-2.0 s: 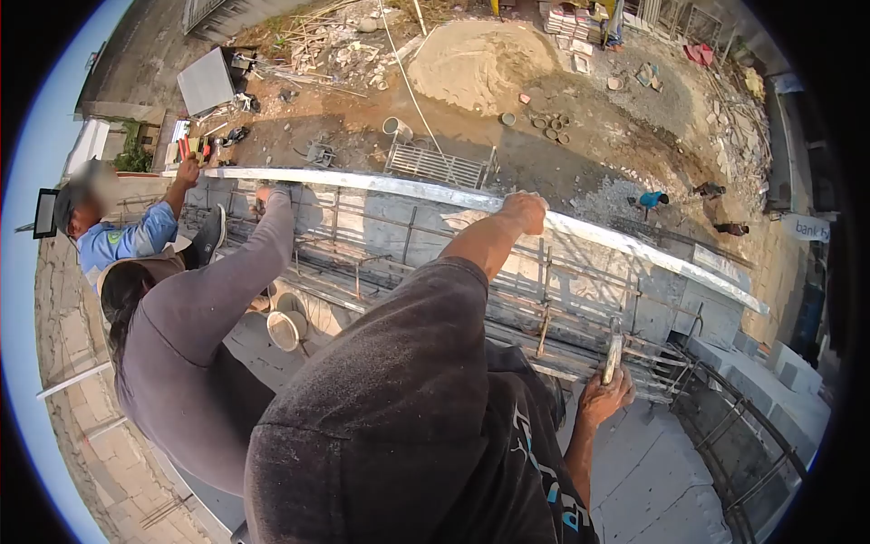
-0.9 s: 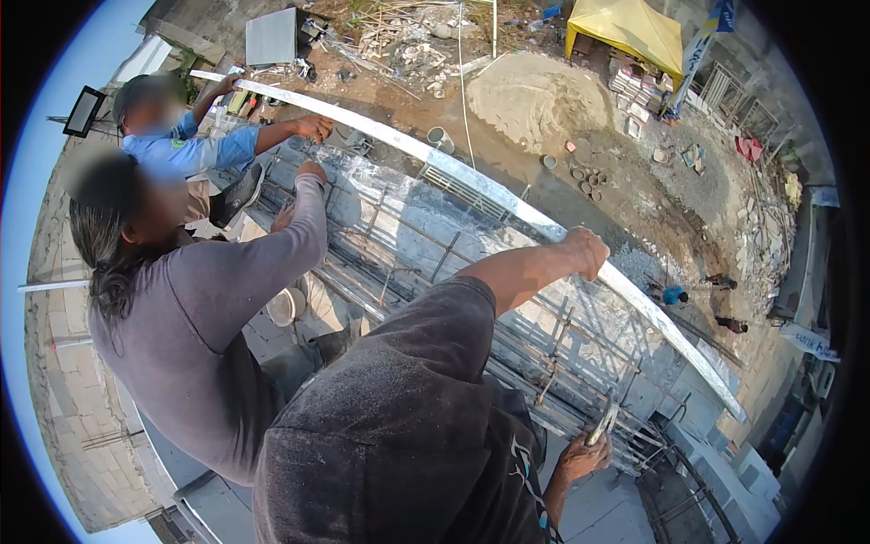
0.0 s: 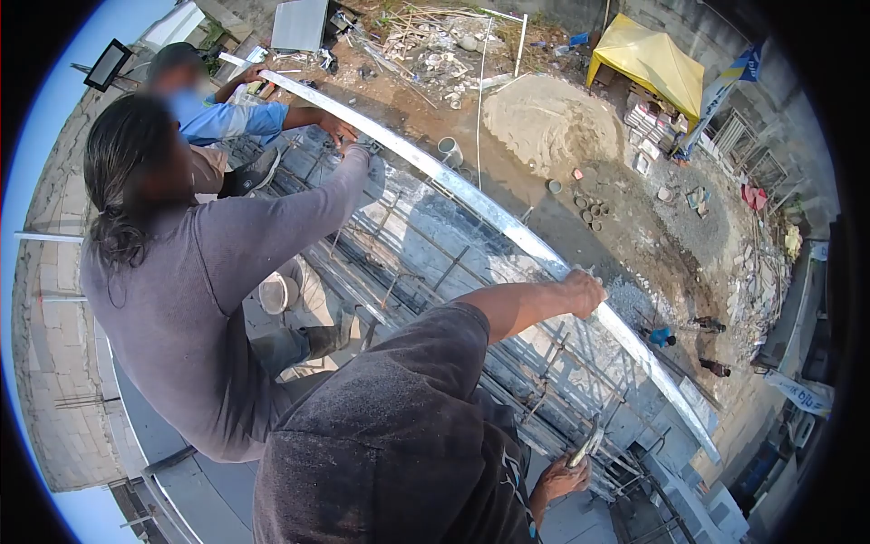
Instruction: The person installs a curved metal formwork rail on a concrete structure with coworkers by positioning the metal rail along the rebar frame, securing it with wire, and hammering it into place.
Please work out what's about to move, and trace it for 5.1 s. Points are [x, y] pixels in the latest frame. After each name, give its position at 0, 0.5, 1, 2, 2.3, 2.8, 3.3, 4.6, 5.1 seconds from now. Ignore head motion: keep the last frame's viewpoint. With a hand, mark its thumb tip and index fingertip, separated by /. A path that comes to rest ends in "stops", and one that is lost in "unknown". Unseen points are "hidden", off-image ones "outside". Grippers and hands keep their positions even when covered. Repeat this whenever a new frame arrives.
long silver metal formwork rail: [489, 212] [488, 217] [543, 244] [543, 244] [543, 244] [543, 244] [543, 244] [473, 122] [621, 125]
claw hammer with wooden handle: [585, 450] [584, 450] [590, 449] [601, 439] [600, 436] [591, 438] [591, 441] [699, 297] [773, 303]
left hand: [584, 306]/[595, 299] [582, 317]/[605, 287] [536, 409]/[547, 376] [537, 421]/[539, 388] [540, 416]/[541, 384] [536, 419]/[538, 387] [537, 419]/[537, 386] [531, 414]/[539, 384] [536, 412]/[539, 382]
right hand: [568, 454]/[582, 457] [572, 455]/[585, 457] [574, 449]/[586, 453] [576, 443]/[586, 445] [579, 441]/[587, 444] [572, 446]/[583, 447] [570, 450]/[577, 451] [671, 322]/[705, 298] [737, 337]/[764, 297]

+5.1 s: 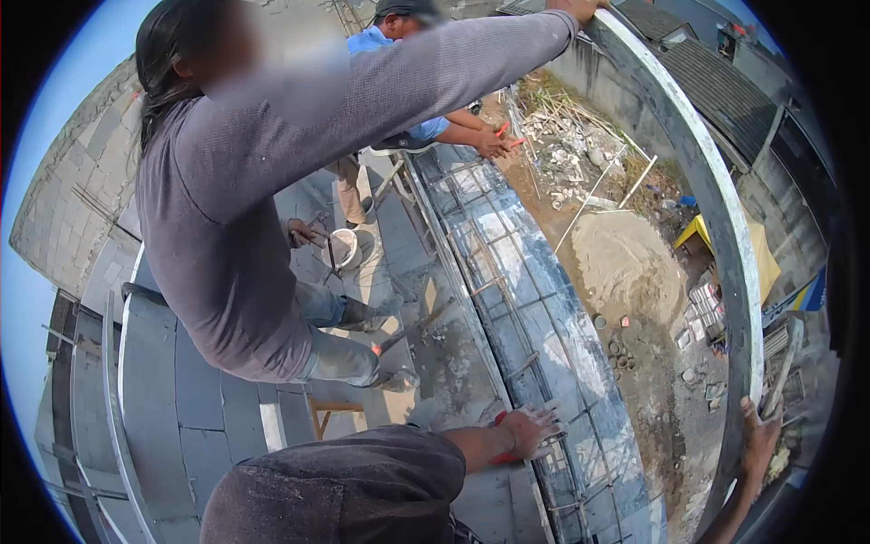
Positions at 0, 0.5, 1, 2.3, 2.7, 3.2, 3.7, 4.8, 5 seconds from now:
claw hammer with wooden handle: [779, 385] hidden hidden hidden outside outside outside [581, 525] [583, 518]
right hand: [750, 402]/[771, 389] [797, 414]/[807, 398] unknown

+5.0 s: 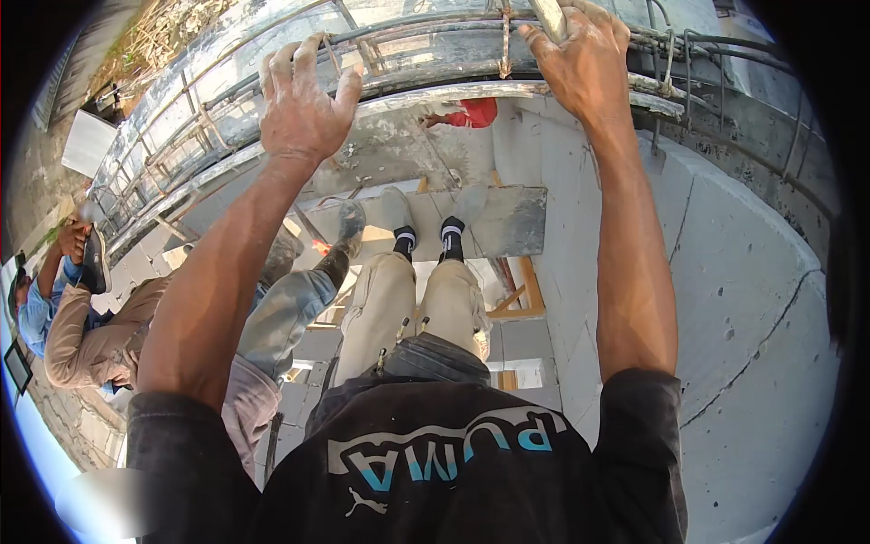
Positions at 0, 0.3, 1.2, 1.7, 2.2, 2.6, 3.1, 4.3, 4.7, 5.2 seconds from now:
claw hammer with wooden handle: [551, 19] [551, 19] [567, 15] [606, 155] [496, 222] [431, 263] [480, 275] [482, 265] [500, 293] [541, 301]
left hand: [357, 73]/[317, 35] [360, 74]/[317, 36] [343, 73]/[312, 54] [300, 80]/[299, 60] unknown
right hand: [544, 34]/[566, 4] [546, 34]/[567, 7] [542, 23]/[570, 2] [550, 31]/[581, 37] unknown

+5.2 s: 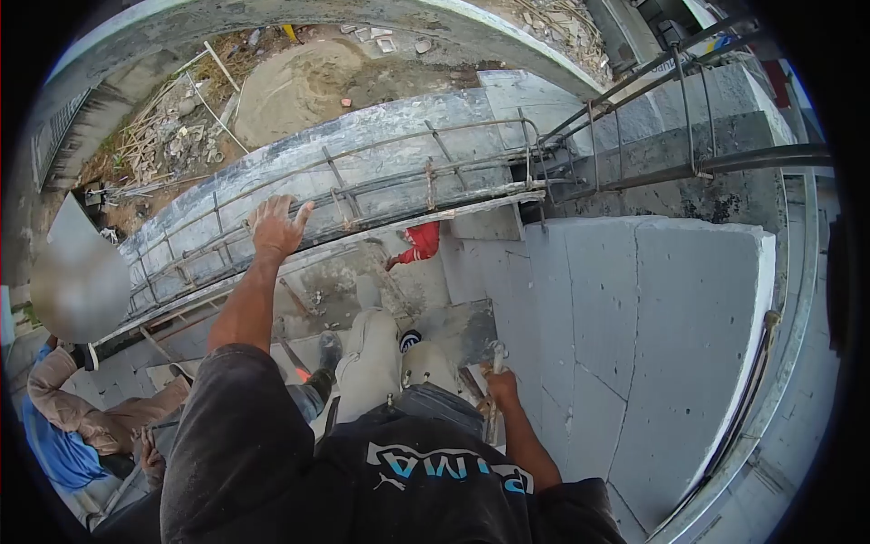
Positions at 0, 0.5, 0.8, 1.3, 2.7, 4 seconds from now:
long silver metal formwork rail: [394, 19] [394, 19] [394, 19] [394, 19] [340, 125] [341, 118]
claw hammer with wooden handle: [496, 374] [471, 385] [495, 369] [484, 370] [470, 330] [459, 338]
left hand: [312, 207]/[293, 199] [311, 207]/[291, 202] [310, 208]/[290, 202] [325, 204]/[311, 184] [326, 143]/[327, 123] [320, 137]/[318, 124]
right hand: [480, 369]/[489, 378] [465, 389]/[474, 396] [481, 371]/[486, 379] [473, 357]/[475, 367] [454, 324]/[454, 342] [441, 334]/[439, 356]

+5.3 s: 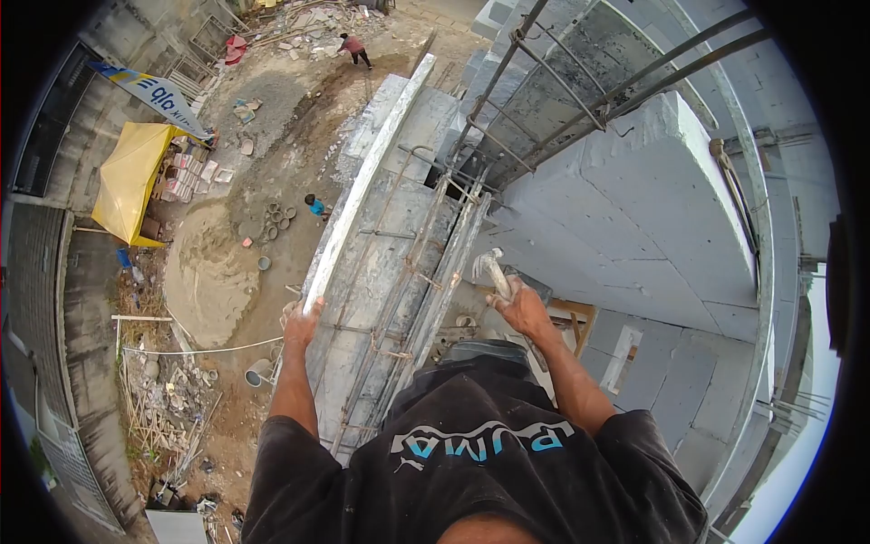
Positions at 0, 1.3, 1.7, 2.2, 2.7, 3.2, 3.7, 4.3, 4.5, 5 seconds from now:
long silver metal formwork rail: [324, 272] [326, 265] [325, 276] [323, 286] [319, 295] [319, 298] [319, 297] [281, 411] stops
claw hammer with wooden handle: [499, 280] [456, 237] [450, 226] [448, 232] [449, 230] [451, 229] [451, 229] [473, 205] [470, 190] [461, 194]
right hand: [490, 299]/[507, 284] [454, 274]/[468, 246] [450, 267]/[463, 231] [447, 262]/[463, 236] [446, 260]/[463, 238] [446, 260]/[461, 236] [446, 260]/[462, 237] [464, 232]/[478, 207] [484, 234]/[471, 224] [469, 230]/[470, 218]

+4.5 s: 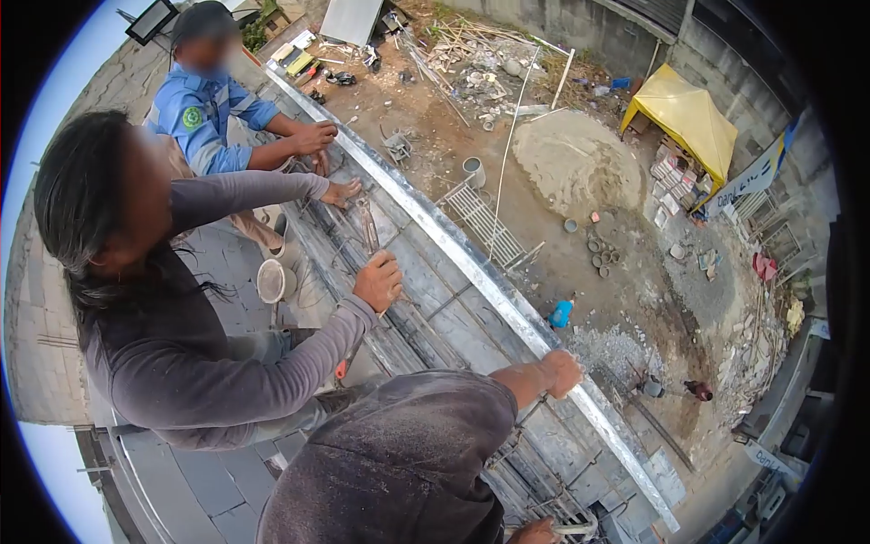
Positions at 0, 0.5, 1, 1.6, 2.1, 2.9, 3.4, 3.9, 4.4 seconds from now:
long silver metal formwork rail: [483, 280] [487, 282] [494, 292] [577, 392] [599, 419] [634, 462] [635, 464] [643, 482] [635, 471]
left hand: [559, 395]/[570, 381] [563, 391]/[570, 381] [562, 396]/[573, 381] [560, 397]/[579, 376] [581, 417]/[600, 401] [650, 496]/[637, 489] [661, 521]/[634, 524] [663, 485]/[668, 466] [620, 471]/[639, 457]
right hand: [532, 525]/[546, 519] [544, 521]/[552, 524] [537, 524]/[545, 523] [548, 519]/[557, 534] [550, 518]/[557, 528] stops

